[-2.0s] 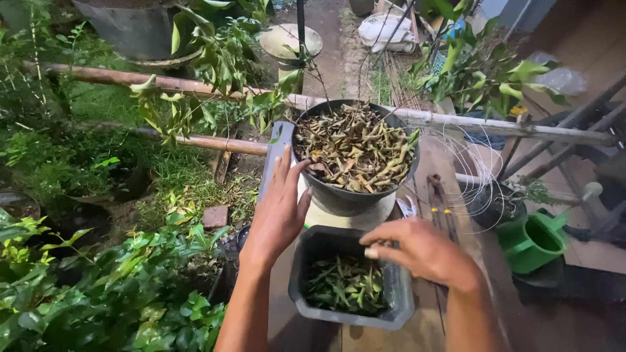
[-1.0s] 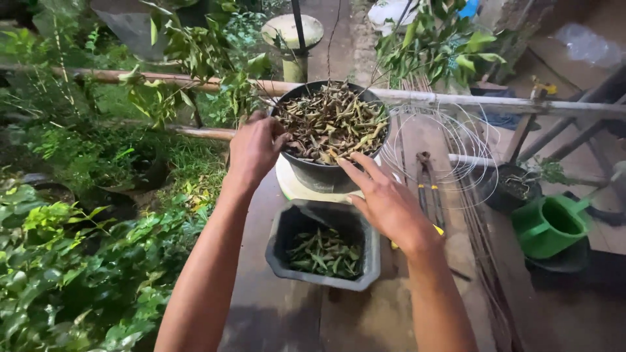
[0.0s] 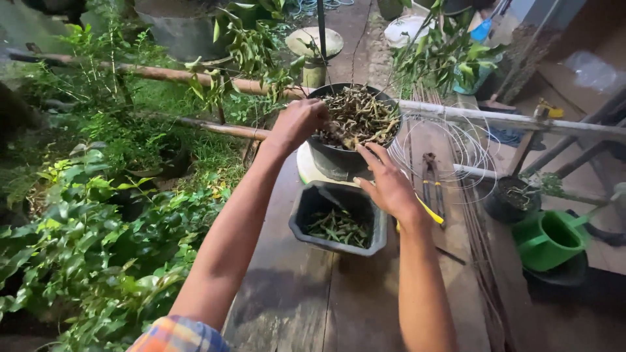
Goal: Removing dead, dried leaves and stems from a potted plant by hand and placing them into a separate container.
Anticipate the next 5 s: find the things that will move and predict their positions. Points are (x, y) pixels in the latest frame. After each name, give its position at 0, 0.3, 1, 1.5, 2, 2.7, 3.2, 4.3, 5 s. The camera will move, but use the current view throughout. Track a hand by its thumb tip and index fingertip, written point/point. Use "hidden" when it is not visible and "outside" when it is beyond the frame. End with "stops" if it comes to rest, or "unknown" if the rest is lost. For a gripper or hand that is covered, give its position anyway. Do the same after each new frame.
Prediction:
left hand: (328, 125)/(327, 122) (330, 125)/(326, 120) (334, 116)/(334, 109) (335, 186)/(336, 181) (294, 152)/(295, 147) (299, 134)/(282, 117) (306, 136)/(291, 118) (309, 131)/(300, 113) (309, 133)/(304, 115)
right hand: (361, 184)/(358, 148) (350, 187)/(351, 150) (347, 189)/(352, 149) (348, 191)/(353, 148) (349, 194)/(352, 156) (349, 179)/(344, 157) (334, 108)/(336, 111) (344, 135)/(337, 131) (346, 154)/(321, 137)

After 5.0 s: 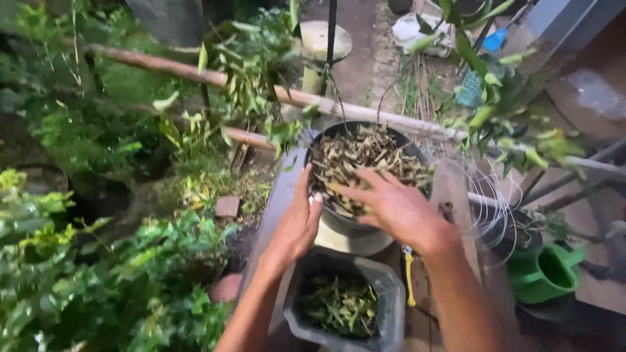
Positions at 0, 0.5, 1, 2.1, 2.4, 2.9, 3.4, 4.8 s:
right hand: (362, 222)/(332, 195) (367, 194)/(360, 178) (351, 212)/(339, 188) (378, 187)/(370, 180) (368, 210)/(368, 197) (350, 202)/(356, 194) (355, 191)/(355, 179) (372, 194)/(358, 182)

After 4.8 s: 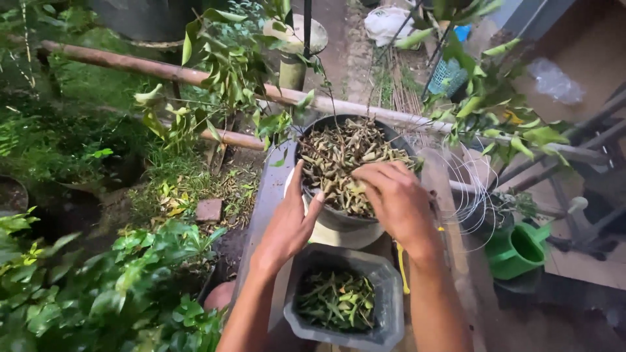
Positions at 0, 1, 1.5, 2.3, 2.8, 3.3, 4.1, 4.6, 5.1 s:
left hand: (322, 192)/(302, 161) (321, 192)/(302, 161) (322, 196)/(302, 163) (323, 194)/(300, 162) (321, 191)/(302, 161) (322, 192)/(303, 161) (289, 173)/(280, 147) (303, 178)/(298, 150) (298, 175)/(291, 149)
right hand: (366, 187)/(353, 176) (365, 189)/(366, 181) (354, 173)/(356, 170) (376, 265)/(364, 256) (403, 195)/(388, 179) (370, 196)/(362, 181) (422, 196)/(421, 191) (392, 187)/(390, 180) (390, 168)/(394, 172)

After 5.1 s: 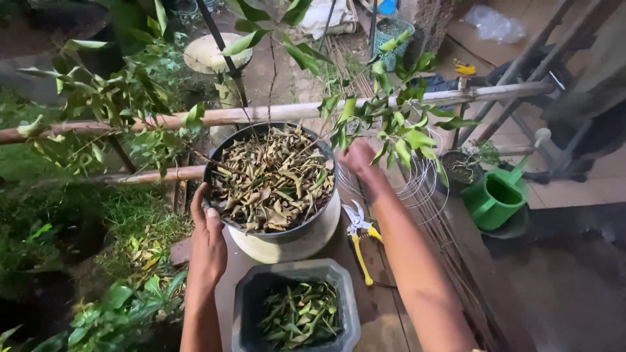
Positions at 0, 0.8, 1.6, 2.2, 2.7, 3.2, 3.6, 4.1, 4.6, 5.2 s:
broad pale green leaf: hidden hidden hidden hidden hidden hidden (295, 278) (288, 329) stops
left hand: (206, 208)/(200, 181) (203, 210)/(200, 182) (216, 221)/(210, 198) (215, 219)/(210, 195) (218, 217)/(212, 196) (219, 219)/(211, 197) (223, 215)/(212, 192) (213, 221)/(191, 189) (217, 223)/(204, 193) (212, 222)/(203, 192)
right hand: (338, 160)/(345, 162) (303, 126)/(313, 137) (326, 228)/(318, 227) (290, 187)/(288, 177) (270, 200)/(251, 197) (262, 186)/(262, 179) (305, 275)/(295, 273) (239, 207)/(227, 196) (246, 216)/(230, 202) (264, 196)/(246, 191)

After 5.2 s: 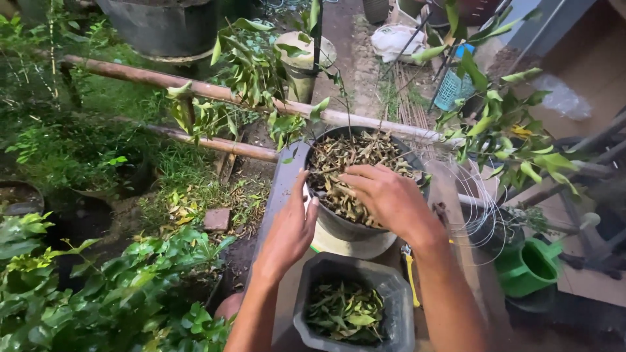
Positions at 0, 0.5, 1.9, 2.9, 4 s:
left hand: (316, 200)/(308, 171) (318, 200)/(311, 172) (317, 203)/(318, 179) (317, 200)/(317, 178) (351, 223)/(346, 213)
right hand: (356, 192)/(339, 182) (368, 203)/(356, 190) (369, 186)/(357, 185) (342, 155)/(336, 160) (359, 203)/(353, 186)

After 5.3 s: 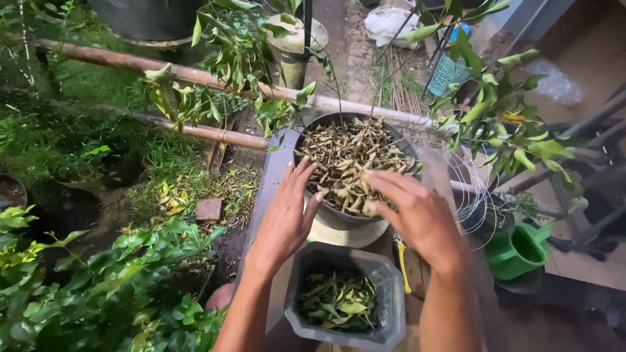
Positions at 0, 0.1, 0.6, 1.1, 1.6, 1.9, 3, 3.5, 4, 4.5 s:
left hand: (323, 196)/(318, 166) (323, 195)/(319, 167) (323, 194)/(321, 167) (327, 203)/(335, 182) (327, 202)/(334, 184) (327, 202)/(333, 183) (328, 204)/(333, 184) (327, 204)/(332, 185) (331, 204)/(330, 179) (330, 206)/(329, 187)
right hand: (372, 207)/(354, 178) (369, 213)/(361, 186) (381, 199)/(367, 187) (381, 200)/(374, 191) (370, 186)/(370, 181) (372, 180)/(369, 171) (364, 178)/(367, 178) (361, 190)/(359, 188) (368, 193)/(361, 186) (371, 215)/(366, 201)

